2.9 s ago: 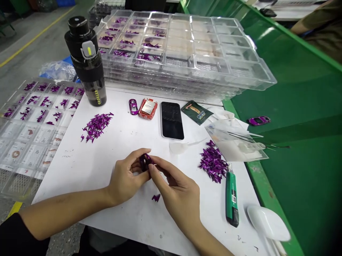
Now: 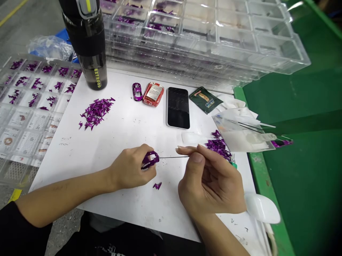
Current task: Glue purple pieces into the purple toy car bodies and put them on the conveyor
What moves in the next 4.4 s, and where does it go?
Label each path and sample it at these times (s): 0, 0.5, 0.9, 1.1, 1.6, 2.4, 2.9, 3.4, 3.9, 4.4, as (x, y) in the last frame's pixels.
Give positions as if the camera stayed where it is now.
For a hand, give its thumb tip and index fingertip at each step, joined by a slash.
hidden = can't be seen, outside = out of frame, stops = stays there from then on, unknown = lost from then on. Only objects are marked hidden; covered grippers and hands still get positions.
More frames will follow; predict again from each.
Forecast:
purple toy car body: (150, 159) (151, 162) (151, 163) (149, 163) (161, 160) (159, 158) (158, 155) (159, 157) (286, 174) hidden
purple toy car body: (282, 143) (282, 143) (282, 143) (282, 143) (282, 143) (282, 143) (282, 143) (282, 143) (282, 143) outside
thin metal needle tool: (182, 157) (178, 155) (281, 147) outside (297, 142) hidden hidden hidden hidden hidden
left hand: (151, 165)/(155, 158) (155, 168)/(153, 161) (155, 168)/(157, 161) (159, 169)/(163, 160) (162, 161)/(165, 142) (159, 153)/(166, 141) (160, 153)/(163, 141) (159, 153)/(167, 141) (167, 162)/(176, 156) (203, 159)/(211, 157)
right hand: (190, 155)/(204, 146) (179, 154)/(189, 145) unknown

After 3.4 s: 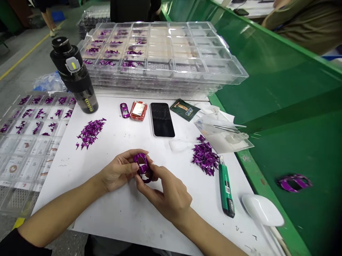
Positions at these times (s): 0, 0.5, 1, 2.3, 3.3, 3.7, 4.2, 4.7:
purple toy car body: (143, 167) (262, 171) hidden hidden hidden hidden hidden hidden
purple toy car body: (294, 183) (294, 183) (306, 197) (135, 164) (136, 164) (136, 164) (137, 164) (135, 168)
white glue bottle: (178, 146) (178, 146) hidden (149, 141) (170, 204) (170, 201) (170, 201) (154, 148)
left hand: (141, 163)/(147, 152) (150, 171)/(159, 164) (186, 165)/(194, 162) (136, 156)/(141, 155) (146, 173)/(142, 151) (146, 171)/(142, 151) (147, 171)/(142, 152) (143, 167)/(143, 153)
right hand: (140, 172)/(147, 163) (267, 179)/(274, 173) outside (155, 138)/(156, 138) (156, 187)/(166, 211) (155, 186)/(166, 208) (154, 190)/(169, 210) (152, 151)/(154, 143)

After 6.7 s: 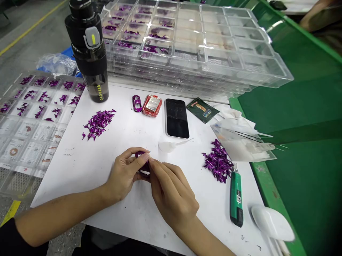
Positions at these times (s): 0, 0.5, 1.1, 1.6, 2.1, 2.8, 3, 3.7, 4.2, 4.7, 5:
purple toy car body: (143, 162) (145, 165) (147, 161) (145, 162) (133, 161) (148, 167) (149, 164) (148, 164) (148, 164) (147, 165) (150, 172)
white glue bottle: (167, 146) (167, 146) (167, 146) (167, 146) (134, 138) (220, 178) (215, 187) (196, 219) (196, 220) (204, 155) (172, 144)
left hand: (147, 153)/(148, 154) (149, 153)/(150, 153) (145, 153)/(146, 139) (155, 161)/(152, 147) (142, 157)/(136, 147) (156, 163)/(153, 148) (161, 172)/(155, 149) (164, 178)/(154, 149) (164, 179)/(154, 150) (158, 168)/(154, 150) (163, 179)/(159, 161)
right hand: (152, 169)/(150, 159) (140, 164)/(147, 156) (141, 168)/(151, 153) (161, 145)/(168, 131) (136, 146)/(132, 137) (209, 158)/(211, 161) unknown

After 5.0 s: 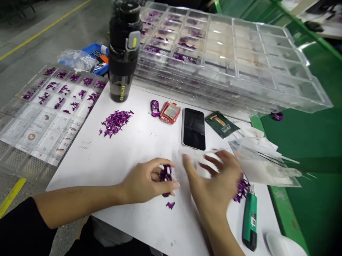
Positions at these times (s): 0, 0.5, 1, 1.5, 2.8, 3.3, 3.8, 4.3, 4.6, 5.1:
purple toy car body: (166, 179) (171, 182) (171, 177) (158, 164) (156, 167) (157, 167) (156, 177) (159, 176) (159, 177) (160, 182)
thin metal needle tool: hidden hidden hidden hidden hidden hidden hidden (203, 181) (196, 177) (196, 180)
small purple piece: hidden hidden (156, 140) (178, 158) (171, 170) hidden hidden hidden hidden hidden
left hand: (182, 189)/(176, 169) (179, 200)/(171, 188) (183, 187)/(176, 174) (178, 167)/(170, 150) (168, 178)/(175, 152) (174, 181)/(167, 150) (159, 180)/(170, 176) (157, 179)/(169, 174) (159, 181)/(169, 175) (169, 190)/(166, 183)
right hand: (192, 159)/(213, 152) (116, 127)/(121, 129) (158, 146)/(154, 142) (180, 165)/(177, 157) (170, 175)/(173, 158) (197, 173)/(192, 160) (315, 168)/(323, 164) (216, 180)/(230, 175) (204, 176)/(219, 170) (197, 179)/(211, 174)

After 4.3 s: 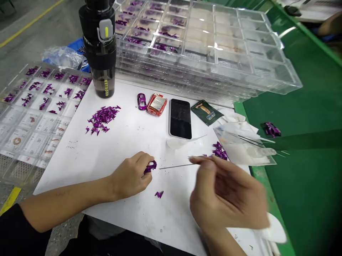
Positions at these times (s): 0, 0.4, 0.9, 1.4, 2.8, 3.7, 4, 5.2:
purple toy car body: (150, 166) (151, 167) (151, 172) (147, 173) (150, 160) hidden hidden hidden
purple toy car body: (271, 129) (271, 129) (271, 129) (271, 129) (271, 129) (321, 175) outside (160, 168)
white glue bottle: (175, 144) (175, 144) (175, 144) (175, 144) (175, 144) (175, 144) (175, 144) (228, 212)
thin metal needle tool: (183, 166) (176, 163) (176, 165) hidden hidden hidden hidden hidden
left hand: (144, 169)/(155, 163) (146, 170)/(155, 164) (155, 178)/(151, 172) (159, 177)/(161, 161) (160, 161)/(165, 138) (169, 163)/(170, 159) (173, 172)/(171, 167) (175, 176)/(166, 148)
right hand: (194, 164)/(206, 157) (183, 161)/(195, 153) (178, 165)/(187, 158) unknown

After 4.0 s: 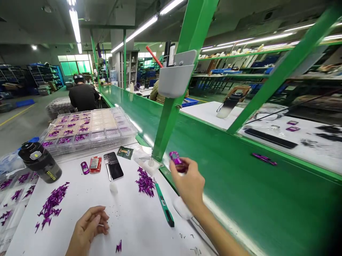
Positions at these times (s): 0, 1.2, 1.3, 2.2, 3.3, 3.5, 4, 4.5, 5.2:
purple toy car body: (177, 161) (94, 217) (93, 215) (92, 214) (96, 225) (95, 224) (95, 224) (94, 217) (90, 216)
white glue bottle: (114, 189) (126, 216) (123, 225) (118, 234) (108, 191) stops
small purple piece: hidden hidden hidden hidden hidden hidden (125, 187) (95, 204) (90, 207)
left hand: (98, 212)/(105, 209) (101, 214)/(101, 196) (100, 215)/(100, 196) (99, 216)/(100, 197) (103, 219)/(104, 204) (103, 220)/(104, 205) (102, 219)/(104, 205) (91, 205)/(95, 199) (88, 206)/(96, 204)
right hand: (169, 164)/(174, 161) (110, 201)/(117, 211) (107, 211)/(111, 224) (106, 221)/(109, 235) (135, 181)/(135, 184) (134, 182)/(132, 182) (128, 187)/(125, 188) (101, 208)/(93, 206) (98, 214)/(85, 206)

